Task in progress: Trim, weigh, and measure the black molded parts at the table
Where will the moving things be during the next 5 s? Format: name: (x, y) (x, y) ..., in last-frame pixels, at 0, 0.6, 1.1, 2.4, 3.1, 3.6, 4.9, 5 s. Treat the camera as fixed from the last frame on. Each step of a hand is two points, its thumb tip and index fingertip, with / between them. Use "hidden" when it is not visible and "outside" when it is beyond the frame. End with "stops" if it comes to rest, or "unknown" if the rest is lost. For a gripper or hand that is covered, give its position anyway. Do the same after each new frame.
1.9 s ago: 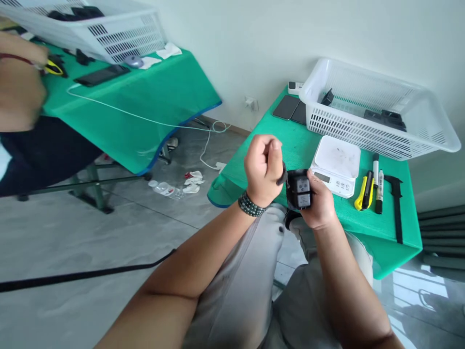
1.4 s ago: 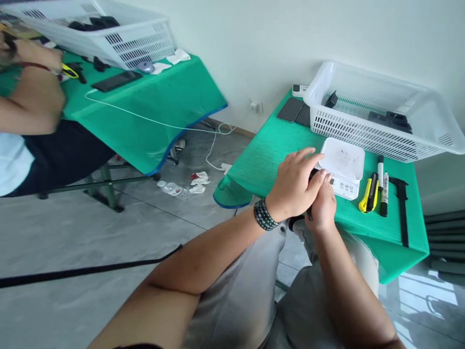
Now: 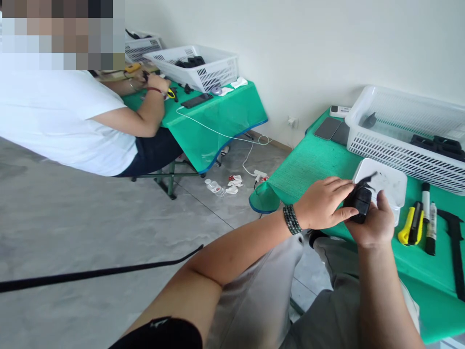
black molded plastic part: (358, 204) (361, 202) (352, 211) (342, 191) (328, 187) (356, 191) (397, 198) (397, 200)
white marker with black cap: (432, 229) (432, 229) (432, 229) (432, 229) (432, 229) (450, 229) outside outside
left hand: (361, 213)/(360, 189) (349, 207)/(351, 206) (358, 203)/(353, 206) (347, 205)/(352, 177) (327, 187)/(333, 176) (353, 174)/(362, 181) (405, 195)/(396, 188) (402, 194)/(397, 188)
right hand: (381, 188)/(359, 186) (374, 189)/(361, 186) (373, 193)/(344, 191) (352, 199)/(334, 199) (409, 213)/(416, 213) (427, 233)/(432, 216) (430, 223)/(423, 216) (448, 221)/(440, 214)

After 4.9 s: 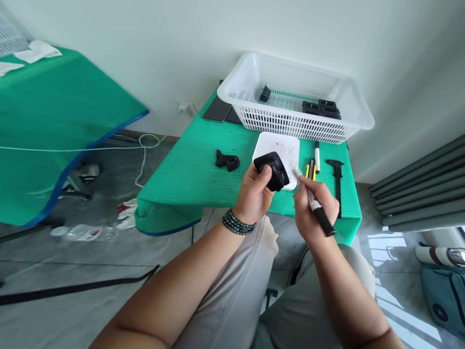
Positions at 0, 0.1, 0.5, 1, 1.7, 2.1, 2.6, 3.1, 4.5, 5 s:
black molded plastic part: (272, 171) (272, 173) (280, 183) (285, 185) (269, 169) (267, 172) (266, 174) (249, 155) (310, 101) (310, 101)
white marker with black cap: (315, 204) (327, 189) (337, 207) (361, 195) (321, 210) (334, 197) (326, 199) (333, 173) stops
left hand: (270, 166)/(274, 160) (267, 166)/(275, 160) (295, 193)/(282, 189) (295, 191)/(291, 183) (260, 160)/(268, 161) (247, 157)/(264, 157) (255, 163)/(263, 164) (258, 160)/(250, 156) (297, 78)/(294, 86) (273, 122)/(267, 121)
right hand: (302, 183)/(298, 178) (315, 175)/(312, 171) (311, 192)/(309, 196) (353, 181)/(346, 182) (292, 203)/(297, 218) (311, 182)/(312, 195) (304, 201)/(315, 213) (329, 189)/(318, 174) (262, 190)/(257, 184) (276, 187)/(265, 178)

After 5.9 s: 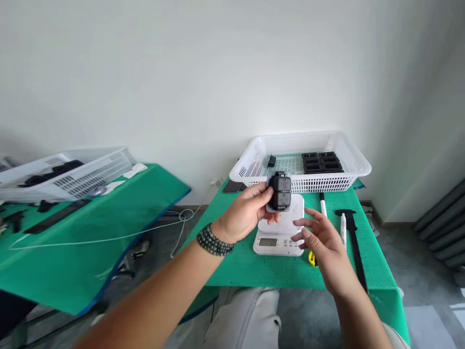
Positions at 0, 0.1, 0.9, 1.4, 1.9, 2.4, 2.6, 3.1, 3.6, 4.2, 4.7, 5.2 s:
black molded plastic part: (280, 191) (280, 200) (300, 222) (307, 230) (310, 227) (314, 218) (315, 226) (282, 230) (277, 286) (262, 285) (251, 224) (282, 228)
yellow and black utility knife: (312, 258) (312, 258) (312, 258) (312, 258) (312, 258) (312, 258) (312, 258) (312, 258) (321, 234) (321, 227) (336, 242) (323, 253)
left hand: (276, 190)/(279, 198) (278, 201)/(283, 207) (297, 216)/(298, 218) (308, 227)/(311, 229) (267, 215)/(263, 211) (245, 228)/(249, 220) (247, 224)/(245, 213) (292, 234)/(284, 214) (277, 306)/(275, 268) (259, 308)/(260, 298) (258, 241)/(260, 243) (277, 237)/(279, 237)
right hand: (304, 227)/(304, 212) (306, 228)/(306, 211) (299, 246)/(314, 205) (301, 248)/(309, 211) (305, 239)/(313, 218) (317, 223)/(319, 211) (313, 225)/(316, 212) (307, 239)/(302, 214) (317, 243)/(325, 225) (317, 234)/(323, 237) (328, 233)/(331, 232) (323, 264)/(321, 267)

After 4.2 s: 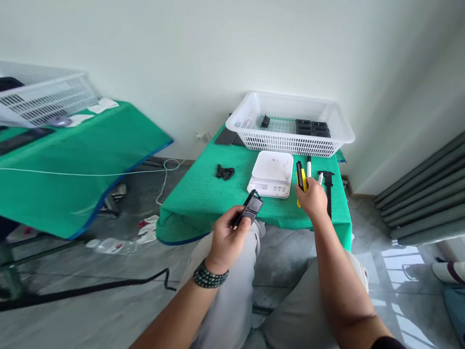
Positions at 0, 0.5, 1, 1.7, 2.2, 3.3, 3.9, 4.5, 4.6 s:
black molded plastic part: (251, 207) (246, 161) (271, 171) (229, 172) (217, 179) (233, 209) (212, 192) (232, 200) (235, 207)
yellow and black utility knife: (301, 181) (311, 186) (304, 184) (278, 172) (272, 215) (272, 210) (277, 204) (260, 209) (271, 205)
left hand: (249, 216)/(247, 218) (252, 171)/(251, 179) (266, 175)/(266, 180) (216, 181)/(228, 184) (213, 179)/(230, 182) (227, 210)/(231, 216) (193, 191)/(214, 185) (224, 206)/(237, 198) (218, 214)/(236, 205)
right hand: (297, 187)/(301, 189) (307, 179)/(308, 181) (301, 187)/(297, 197) (274, 180)/(288, 194) (261, 214)/(271, 222) (263, 214)/(272, 225) (271, 207)/(278, 218) (253, 215)/(263, 223) (262, 209)/(272, 220)

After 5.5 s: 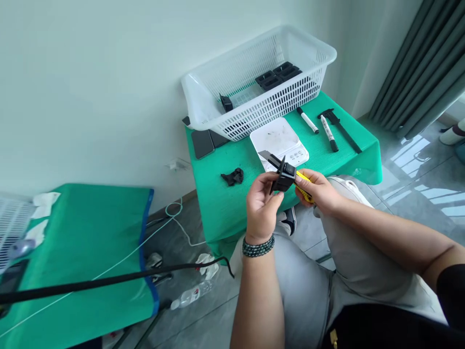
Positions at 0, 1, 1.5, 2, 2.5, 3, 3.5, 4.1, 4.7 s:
black molded plastic part: (284, 175) (259, 182) (268, 186) (256, 185) (248, 184) (259, 183) (265, 183) (287, 181) (282, 179)
yellow and black utility knife: (296, 177) (293, 172) (290, 177) (284, 181) (289, 176) (286, 182) (296, 166) (298, 166) (294, 171)
left hand: (284, 189)/(278, 177) (259, 181)/(263, 181) (268, 186)/(272, 186) (255, 184)/(258, 184) (217, 182)/(244, 176) (262, 188)/(265, 180) (264, 197)/(267, 181) (293, 199)/(295, 189) (284, 185)/(290, 198)
right hand: (294, 176)/(296, 183) (296, 177)/(303, 184) (291, 183)/(303, 190) (288, 190)/(297, 194) (292, 180)/(302, 189) (290, 186)/(299, 194) (299, 171)/(307, 179) (304, 171)/(302, 173) (303, 177)/(299, 175)

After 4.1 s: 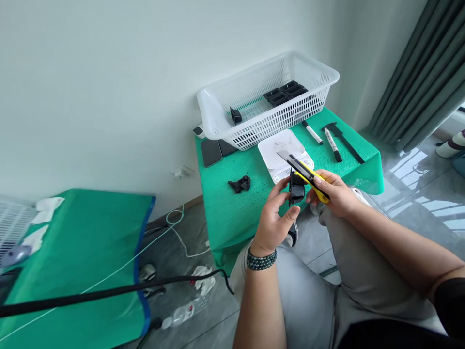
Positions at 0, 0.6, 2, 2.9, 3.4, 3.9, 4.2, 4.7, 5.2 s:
black molded plastic part: (296, 188) (291, 186) (280, 190) (268, 186) (255, 187) (241, 188) (251, 188) (272, 189) (258, 190)
yellow and black utility knife: (306, 174) (302, 178) (302, 174) (298, 177) (303, 165) (300, 172) (303, 175) (301, 177) (300, 182)
left hand: (302, 205)/(303, 196) (293, 191)/(298, 204) (279, 193)/(282, 192) (272, 188)/(270, 184) unknown
right hand: (313, 178)/(309, 181) (312, 183)/(307, 182) (304, 183)/(307, 182) (309, 183)/(307, 184) (307, 171)/(309, 174) (306, 179)/(309, 181) (308, 181)/(314, 185) (310, 186)/(311, 187) (305, 186)/(308, 190)

